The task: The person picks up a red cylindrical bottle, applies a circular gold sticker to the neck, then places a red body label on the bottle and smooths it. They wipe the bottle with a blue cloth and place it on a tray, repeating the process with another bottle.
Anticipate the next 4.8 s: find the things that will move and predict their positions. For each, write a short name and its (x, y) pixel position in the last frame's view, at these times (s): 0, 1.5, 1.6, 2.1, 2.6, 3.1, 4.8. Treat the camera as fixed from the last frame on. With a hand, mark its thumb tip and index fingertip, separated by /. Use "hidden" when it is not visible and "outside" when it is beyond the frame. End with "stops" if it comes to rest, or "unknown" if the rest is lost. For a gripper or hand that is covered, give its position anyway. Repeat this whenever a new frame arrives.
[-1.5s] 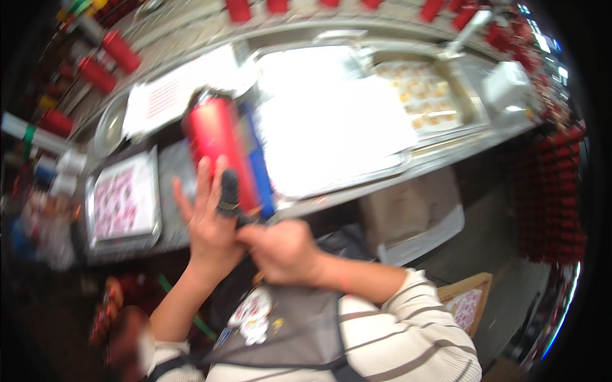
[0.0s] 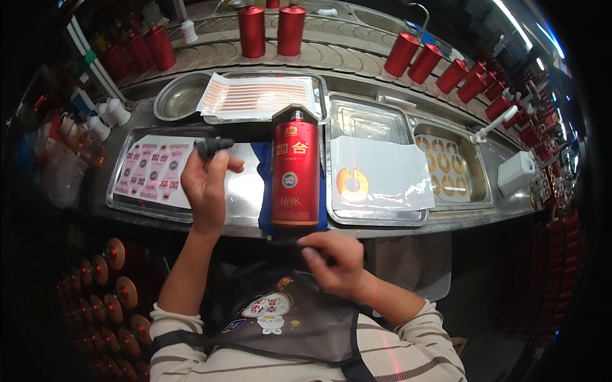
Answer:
red bottle with printed label: (295, 172) outside outside outside outside hidden hidden
left hand: (228, 156)/(232, 145) outside outside outside outside (234, 170)/(220, 174) (207, 186)/(216, 121)
right hand: (302, 254)/(303, 240) (243, 281)/(196, 281) (242, 274)/(196, 274) (257, 251)/(221, 247) (282, 276)/(244, 266) (348, 202)/(338, 190) (354, 182)/(369, 167)

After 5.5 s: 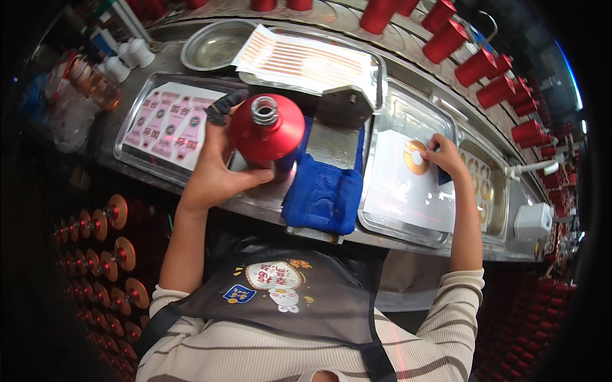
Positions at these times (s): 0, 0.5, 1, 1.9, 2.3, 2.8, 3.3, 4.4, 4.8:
plain red bottle: (269, 136) (272, 139) (270, 147) (277, 147) (285, 144) (290, 145) (288, 147) (295, 143) (289, 140)
gold ring sticker: (416, 158) (429, 152) (343, 185) (301, 135) (300, 139) (300, 140) (298, 140) (305, 138) (297, 133)
dark blue scraper card: (444, 176) (443, 186) (368, 267) (343, 194) (339, 204) (330, 209) (331, 206) (329, 204) (321, 204)
left hand: (279, 177)/(240, 98) (291, 175)/(254, 98) (288, 224)/(291, 186) (259, 140)/(241, 100) (286, 164)/(265, 110) (280, 152)/(266, 110) (282, 156)/(263, 110) (280, 179)/(270, 145) (287, 186)/(274, 157)
right hand: (423, 154)/(432, 148) (436, 152)/(439, 150) (358, 195)/(358, 168) (337, 123)/(344, 86) (316, 147)/(343, 88) (308, 149)/(341, 87) (313, 146)/(337, 88) (308, 147)/(337, 88) (304, 140)/(333, 86)

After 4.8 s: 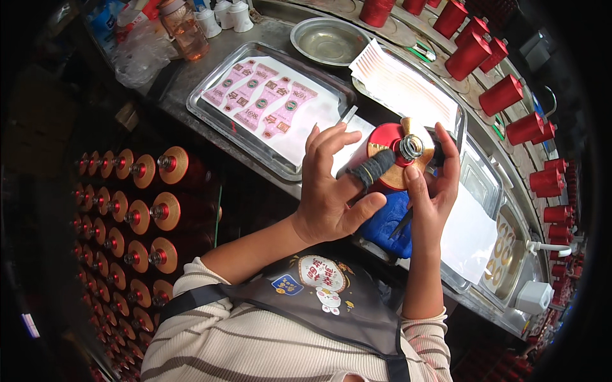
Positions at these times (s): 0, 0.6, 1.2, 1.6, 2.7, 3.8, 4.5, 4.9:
plain red bottle: (392, 159) (375, 162) (377, 157) (377, 154) (377, 166) (372, 171) stops
gold ring sticker: (403, 156) (389, 151) (386, 156) (385, 152) (385, 160) (384, 165) stops
dark blue scraper card: (402, 224) (399, 221) (400, 219) (403, 217) (409, 213) (405, 228) (414, 234) (415, 231)
left hand: (384, 199)/(376, 169) (391, 203)/(379, 148) (380, 199)/(381, 127) (379, 192)/(386, 120) (361, 196)/(401, 129) (382, 180)/(391, 132) (390, 185)/(393, 132) (381, 175)/(391, 130)
right hand: (410, 164)/(440, 128) (407, 158)/(423, 119) (407, 163)/(428, 125) (408, 166)/(436, 129) (418, 163)/(438, 126) (403, 170)/(405, 148) (405, 184)/(406, 149) (408, 175)/(407, 150)

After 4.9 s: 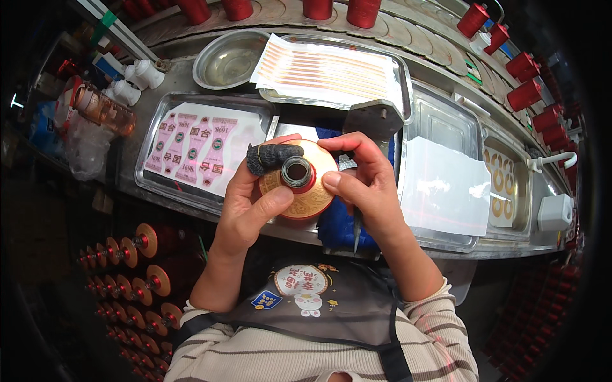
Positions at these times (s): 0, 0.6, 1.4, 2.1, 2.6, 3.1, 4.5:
dark blue scraper card: (358, 229) (374, 187) (371, 206) (345, 252) hidden hidden (360, 219)
left hand: (291, 193)/(292, 137) (303, 200)/(299, 138) (292, 190)/(294, 136) (308, 197)/(317, 174) (291, 199)/(313, 184) (295, 197)/(303, 174) (299, 194)/(293, 145)
right hand: (326, 178)/(323, 146) (364, 131)/(348, 131) (343, 162)/(341, 163) (320, 232)/(320, 224) (347, 203)/(338, 189) (332, 179)/(339, 153) (340, 180)/(336, 153)

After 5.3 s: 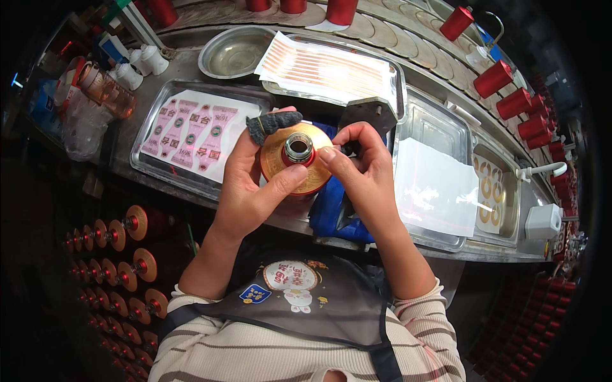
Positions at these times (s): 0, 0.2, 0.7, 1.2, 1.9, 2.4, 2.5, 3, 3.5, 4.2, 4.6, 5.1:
plain red bottle: (297, 163) (300, 163) (300, 162) (300, 163) (298, 165) (301, 165) (302, 165) (307, 164) (320, 164) (325, 162) (326, 159) (331, 157)
gold ring sticker: (297, 159) (301, 159) (300, 160) (300, 159) (299, 161) (306, 159) (307, 159) (316, 156) (325, 157) (331, 155) (333, 152) (338, 150)
dark blue scraper card: (345, 210) (348, 205) (355, 216) (349, 215) (366, 181) (363, 166) (373, 150) (334, 190) (344, 192) (351, 189) (347, 189) (352, 186)
left hand: (303, 171)/(289, 110) (307, 176)/(295, 114) (314, 183)/(299, 116) (309, 179)/(298, 115) (308, 187)/(294, 122) (298, 165)/(302, 124) (295, 165)/(303, 121) (322, 199)/(308, 127) (344, 185)/(297, 141) (340, 199)/(304, 126) (345, 198)/(296, 132) (346, 195)/(304, 125)
right hand: (325, 150)/(334, 142) (325, 146)/(336, 138) (325, 163)/(335, 141) (324, 156)/(332, 140) (363, 164)/(370, 143) (352, 157)/(366, 135) (353, 158)/(366, 140) (333, 196)/(325, 187) (347, 204)/(325, 192) (348, 194)/(340, 183) (339, 195)/(336, 183) (343, 193)/(341, 178)

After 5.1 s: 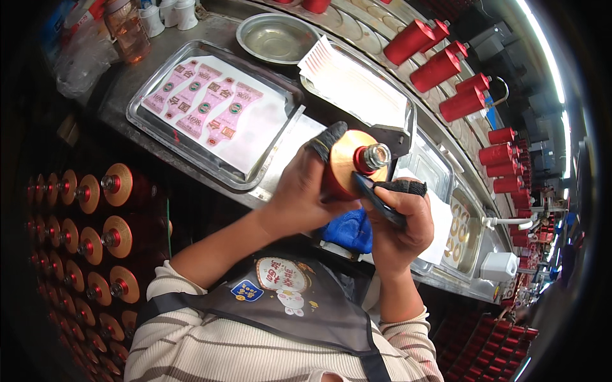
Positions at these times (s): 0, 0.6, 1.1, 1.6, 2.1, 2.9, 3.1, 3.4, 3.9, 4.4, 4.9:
plain red bottle: (351, 168) (348, 159) (343, 163) (336, 169) (334, 167) (321, 151) (316, 140) (339, 137) (359, 197) (352, 184) (348, 182)
gold ring sticker: (360, 163) (357, 155) (349, 157) (344, 165) (341, 164) (323, 145) (320, 132) (351, 98) (383, 149) (382, 138) hidden
white backing sheet: (436, 226) (436, 226) (436, 226) (436, 226) (436, 226) (436, 226) (436, 226) (436, 226) (400, 213) (416, 212) (394, 303)
dark blue scraper card: (378, 200) (378, 198) (377, 204) (395, 166) (389, 149) (375, 184) (343, 188) (390, 225) (428, 254) (435, 257) (374, 335)
left hand: (354, 206)/(335, 131) (355, 206)/(338, 142) (352, 189)/(340, 143) (337, 202)/(339, 138) (335, 207)/(333, 129) (324, 188)/(309, 124) (328, 179)/(309, 128) (362, 164)/(330, 96) (388, 181)/(361, 147) (364, 178)/(357, 132) (359, 176)/(348, 132)
right hand: (363, 204)/(374, 190) (361, 197)/(377, 189) (360, 214)/(370, 205) (389, 154)/(394, 152) (382, 137)/(388, 135) (372, 192)/(382, 182) (344, 210)/(351, 200) (392, 221)/(393, 206) (436, 232)/(441, 235) (452, 238)/(452, 237) (388, 329)/(387, 330)

